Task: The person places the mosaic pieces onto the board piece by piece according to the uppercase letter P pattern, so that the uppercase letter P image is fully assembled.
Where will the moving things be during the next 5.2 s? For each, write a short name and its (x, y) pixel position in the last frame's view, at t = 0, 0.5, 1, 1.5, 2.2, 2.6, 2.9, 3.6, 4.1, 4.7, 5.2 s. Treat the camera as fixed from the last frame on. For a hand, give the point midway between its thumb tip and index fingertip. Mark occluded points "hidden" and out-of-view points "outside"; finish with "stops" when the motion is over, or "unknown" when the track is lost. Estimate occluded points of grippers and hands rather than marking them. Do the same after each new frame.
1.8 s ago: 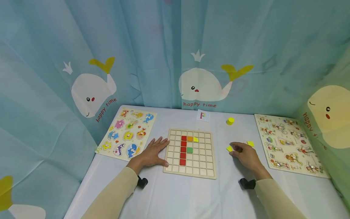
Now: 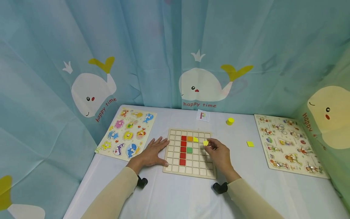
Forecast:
yellow quarter-circle mosaic tile: (206, 143) (197, 149) stops
yellow square mosaic tile: (250, 144) (250, 144) (250, 144) (250, 144) (250, 144) (250, 144) (250, 144) (250, 144) (247, 143) (244, 142) (240, 143)
right hand: (212, 144) (204, 149) (203, 151) (203, 151) (204, 149) (205, 148) (213, 143) (251, 140) (253, 144) (254, 145) (249, 144)

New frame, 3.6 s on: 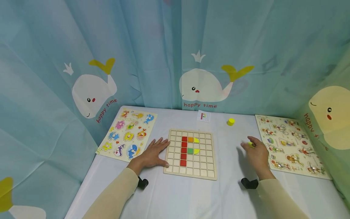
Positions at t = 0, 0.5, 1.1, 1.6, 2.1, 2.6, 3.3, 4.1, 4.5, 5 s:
yellow square mosaic tile: (251, 144) (248, 143) (244, 143) (241, 143) (240, 142) (237, 137) (222, 131) (200, 140) (198, 144) (196, 145)
right hand: (252, 141) (255, 145) (255, 146) (250, 144) (250, 144) (246, 137) (231, 132) (209, 140) (206, 143) (205, 145)

